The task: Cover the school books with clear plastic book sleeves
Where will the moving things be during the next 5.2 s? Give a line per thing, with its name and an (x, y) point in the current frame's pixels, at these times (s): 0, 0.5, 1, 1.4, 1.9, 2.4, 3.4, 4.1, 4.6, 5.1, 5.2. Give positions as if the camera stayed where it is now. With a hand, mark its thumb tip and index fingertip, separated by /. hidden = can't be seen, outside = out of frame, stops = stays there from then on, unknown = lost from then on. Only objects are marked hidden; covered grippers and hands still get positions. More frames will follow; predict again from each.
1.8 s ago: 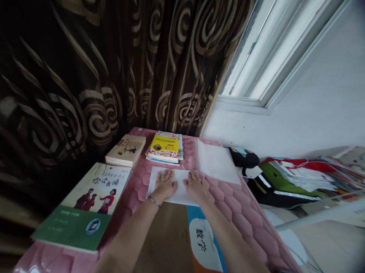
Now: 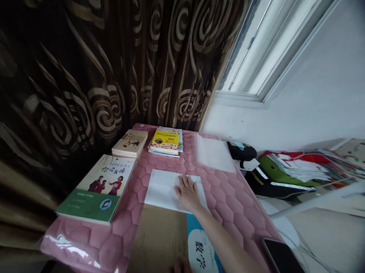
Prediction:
right hand: (176, 188)/(179, 177) (175, 185)/(177, 175) (187, 182)/(192, 174) (187, 183)/(192, 175) (188, 183)/(193, 175) (180, 181)/(187, 174) (166, 180)/(171, 176) (153, 169)/(160, 168) (152, 175)/(159, 171) (152, 176)/(159, 170) (152, 180)/(158, 171)

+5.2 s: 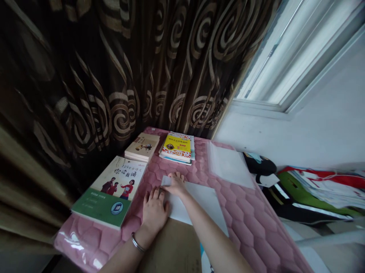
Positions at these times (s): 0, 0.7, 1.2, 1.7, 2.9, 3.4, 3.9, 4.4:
blue math textbook: (180, 231) (180, 231) (186, 236) stops
left hand: (165, 201)/(164, 192) (165, 201)/(165, 194) (165, 200)/(167, 191) (221, 221)/(215, 204) (220, 222)/(215, 206) (221, 222)/(215, 205) (218, 219)/(210, 200) (177, 186)/(177, 175)
right hand: (162, 186)/(168, 176) (167, 179)/(170, 174) (203, 206)/(207, 196) (214, 199)/(216, 198) (212, 186)/(218, 187) (213, 196)/(219, 192) (208, 190)/(206, 182) (204, 195)/(202, 185)

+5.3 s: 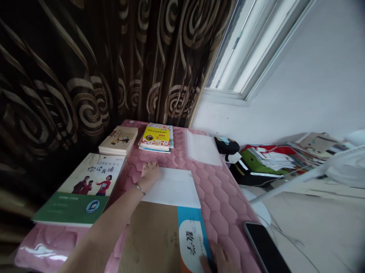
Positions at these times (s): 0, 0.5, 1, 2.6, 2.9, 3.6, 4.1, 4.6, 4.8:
blue math textbook: (165, 218) (165, 217) (169, 205) (176, 202) (176, 201) (180, 197) (180, 200) (180, 199) (171, 196)
clear plastic book sleeve: (169, 187) (168, 185) (149, 193) (164, 192) (170, 192) (180, 195) (180, 199) (180, 199) (171, 196)
left hand: (158, 172)/(158, 168) (157, 172)/(156, 164) (135, 191)/(132, 192) (164, 176)/(166, 166) (171, 179)/(169, 169) (189, 190)/(181, 173) (186, 191)/(179, 178) (161, 181)/(164, 176) (154, 179)/(157, 172)

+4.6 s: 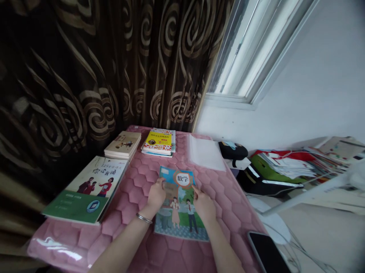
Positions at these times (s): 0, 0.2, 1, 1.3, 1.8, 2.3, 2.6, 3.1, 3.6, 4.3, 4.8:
blue math textbook: (180, 202) (171, 200) stops
clear plastic book sleeve: (180, 202) (171, 200) stops
left hand: (161, 184)/(164, 179) (154, 181)/(157, 175) (176, 182)/(174, 172) (166, 177)/(164, 168) (176, 218)/(176, 200) (161, 217)/(165, 199) (162, 217)/(166, 199) (161, 217)/(166, 200) (166, 216)/(165, 198) unknown
right hand: (197, 193)/(193, 185) (190, 191)/(187, 184) (186, 191)/(182, 184) (186, 191)/(182, 184) (186, 190)/(182, 183) (186, 193)/(186, 187) (186, 193)/(189, 196) (186, 189)/(189, 198) (185, 193)/(188, 197) stops

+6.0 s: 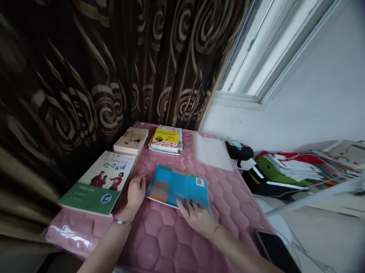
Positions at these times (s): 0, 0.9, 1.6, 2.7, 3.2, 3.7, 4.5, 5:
blue math textbook: (179, 189) (178, 197) (178, 198) (178, 198) (177, 196) (179, 195) (179, 196) (180, 193)
clear plastic book sleeve: (179, 186) (178, 192) (175, 161) (172, 163) (177, 164) (178, 164) (178, 164) (180, 161)
left hand: (142, 178)/(145, 176) (149, 184)/(154, 181) (152, 176)/(151, 172) (156, 180)/(156, 172) (156, 180)/(156, 175) (160, 220)/(169, 199) (159, 192)/(159, 193) (156, 176)/(156, 178)
right hand: (188, 209)/(177, 203) (189, 219)/(182, 214) (196, 151)/(194, 154) (184, 167)/(180, 165) (189, 221)/(184, 204) (189, 221)/(184, 205) (194, 202)/(191, 206) (170, 185)/(167, 176)

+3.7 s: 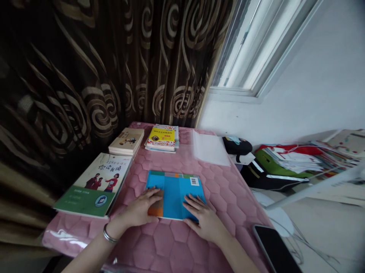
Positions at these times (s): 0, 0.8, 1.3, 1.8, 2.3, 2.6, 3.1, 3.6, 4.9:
left hand: (156, 220)/(164, 198) (154, 192)/(155, 193) (151, 176)/(152, 178) unknown
right hand: (185, 219)/(180, 204) (189, 200)/(187, 204) (165, 184)/(162, 175) (161, 185)/(158, 174) (161, 185)/(158, 175) (160, 186)/(157, 176) (159, 185)/(158, 176) (188, 174)/(194, 166) (199, 172)/(200, 171)

